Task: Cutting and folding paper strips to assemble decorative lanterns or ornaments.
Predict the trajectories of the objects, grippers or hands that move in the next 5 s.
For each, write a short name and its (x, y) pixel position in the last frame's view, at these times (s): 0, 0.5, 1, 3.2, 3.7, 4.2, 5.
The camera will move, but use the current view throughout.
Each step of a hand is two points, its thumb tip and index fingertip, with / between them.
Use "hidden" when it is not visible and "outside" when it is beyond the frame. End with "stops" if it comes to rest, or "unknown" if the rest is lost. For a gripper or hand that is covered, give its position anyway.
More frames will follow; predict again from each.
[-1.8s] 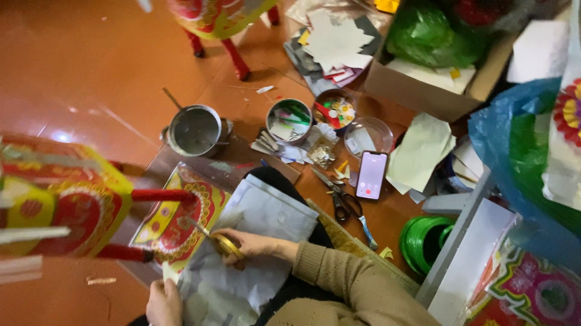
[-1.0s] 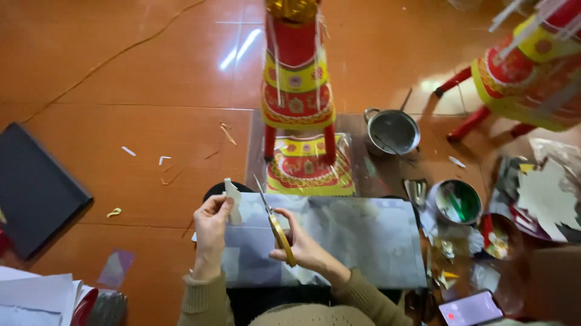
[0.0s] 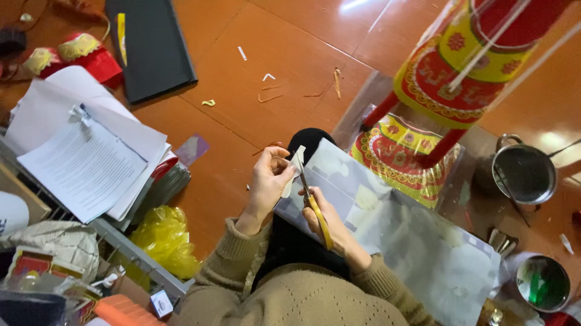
yellow-handled scissors: (311, 200) (309, 198) (308, 202) hidden hidden (299, 183) (312, 188)
small folded cream paper piece: (294, 168) (293, 169) (291, 169) hidden hidden hidden (294, 151)

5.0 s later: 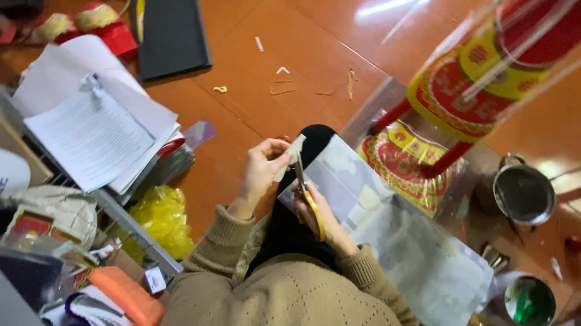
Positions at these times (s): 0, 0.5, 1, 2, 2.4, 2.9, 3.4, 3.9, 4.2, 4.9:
small folded cream paper piece: (291, 154) (293, 158) (291, 158) (291, 139) (292, 139) (297, 145) (288, 136) stops
left hand: (294, 156)/(289, 147) (295, 162)/(290, 151) (291, 162)/(284, 149) (287, 158)/(287, 162) (285, 157)/(283, 159) (287, 161)/(285, 165) (284, 154)/(285, 157) (287, 155)/(287, 158) (287, 157)/(287, 158) (283, 156)/(282, 157)

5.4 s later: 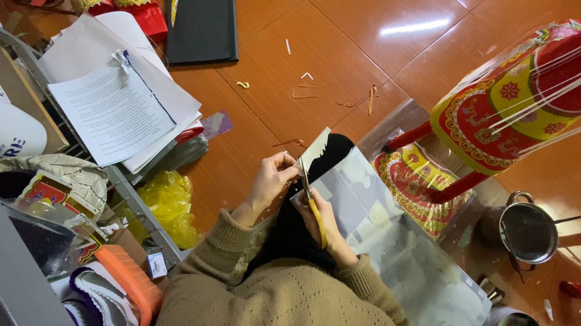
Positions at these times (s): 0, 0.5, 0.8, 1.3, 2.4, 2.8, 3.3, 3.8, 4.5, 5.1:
yellow-handled scissors: (310, 199) (301, 199) (304, 195) (306, 200) (305, 197) (305, 197) (307, 197) (305, 196) (315, 160) (297, 183)
small folded cream paper piece: (313, 151) (296, 142) (300, 144) (301, 143) (302, 149) (301, 148) (305, 149) (304, 149) (298, 151) (264, 140)
left hand: (300, 169)/(298, 169) (289, 162)/(289, 161) (294, 164)/(294, 164) (295, 163)/(294, 165) (299, 169)/(298, 171) (300, 169)/(298, 172) (299, 169)/(298, 169) (292, 169)/(292, 167) (287, 170)/(286, 169) (266, 141)/(264, 142)
right hand: (298, 205)/(300, 199) (292, 205)/(294, 194) (294, 203)/(296, 190) (292, 207)/(291, 197) (294, 202)/(296, 195) (294, 205)/(295, 197) (295, 206)/(295, 196) (293, 205)/(294, 199) (288, 172)/(305, 151) (279, 188)/(281, 176)

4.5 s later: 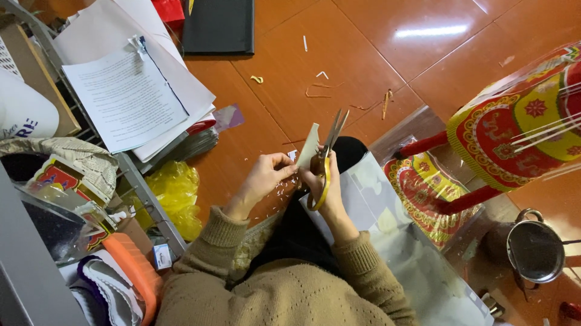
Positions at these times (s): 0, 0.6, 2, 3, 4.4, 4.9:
yellow-handled scissors: (326, 159) (306, 182) (301, 189) (307, 189) stops
small folded cream paper piece: (309, 149) (275, 137) (275, 134) (275, 135) (298, 150) (299, 153)
left hand: (297, 168)/(296, 167) (278, 138)/(275, 139) (277, 137)/(270, 134) (280, 137)/(274, 137) (300, 153)/(296, 156) (293, 149)/(289, 149)
right hand: (298, 171)/(315, 150) (288, 186)/(290, 174) (286, 194)/(290, 184) (292, 189)/(294, 180) (299, 196)/(296, 188) (301, 198)/(299, 190)

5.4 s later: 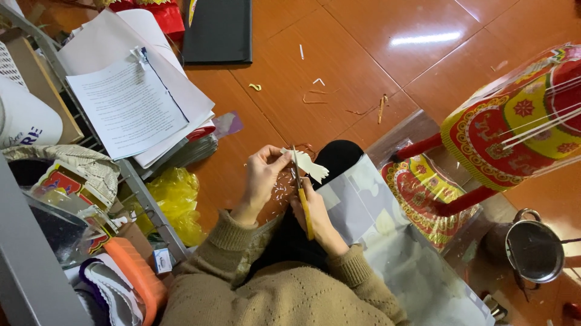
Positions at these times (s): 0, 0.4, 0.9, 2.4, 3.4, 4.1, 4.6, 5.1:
yellow-handled scissors: (301, 191) (304, 191) (306, 193) (307, 195) (299, 208) (306, 200) (306, 200) (327, 186)
small folded cream paper piece: (307, 164) (310, 165) (304, 165) (304, 167) (280, 162) (282, 179) (275, 182) (302, 177)
left hand: (290, 152)/(288, 154) (296, 155)/(293, 155) (294, 154)/(290, 156) (291, 157)/(289, 159) (275, 149)/(273, 144) (292, 177)/(295, 174) (292, 173)/(293, 169) (298, 155)/(301, 154)
right hand: (294, 200)/(296, 186) (297, 198)/(299, 191) (292, 200)/(291, 193) (297, 199)/(299, 198) (288, 214)/(291, 210) (295, 203)/(297, 197) (299, 203)/(296, 198) (298, 197)/(302, 186)

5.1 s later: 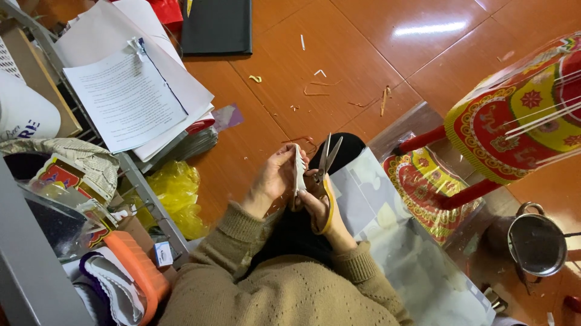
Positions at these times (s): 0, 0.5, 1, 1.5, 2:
yellow-handled scissors: (324, 178) (336, 180) (335, 182) (395, 230) (488, 319)
small folded cream paper piece: (299, 170) (305, 173) (305, 169) (328, 164) (357, 220)
left hand: (294, 148)/(297, 147) (315, 170)/(313, 156) (311, 161)/(305, 163) (335, 164)/(334, 162) (366, 218)/(355, 212)
right hand: (295, 190)/(299, 180) (312, 188)/(323, 173) (310, 184)/(324, 171) (392, 236)/(394, 222) (474, 325)/(485, 324)

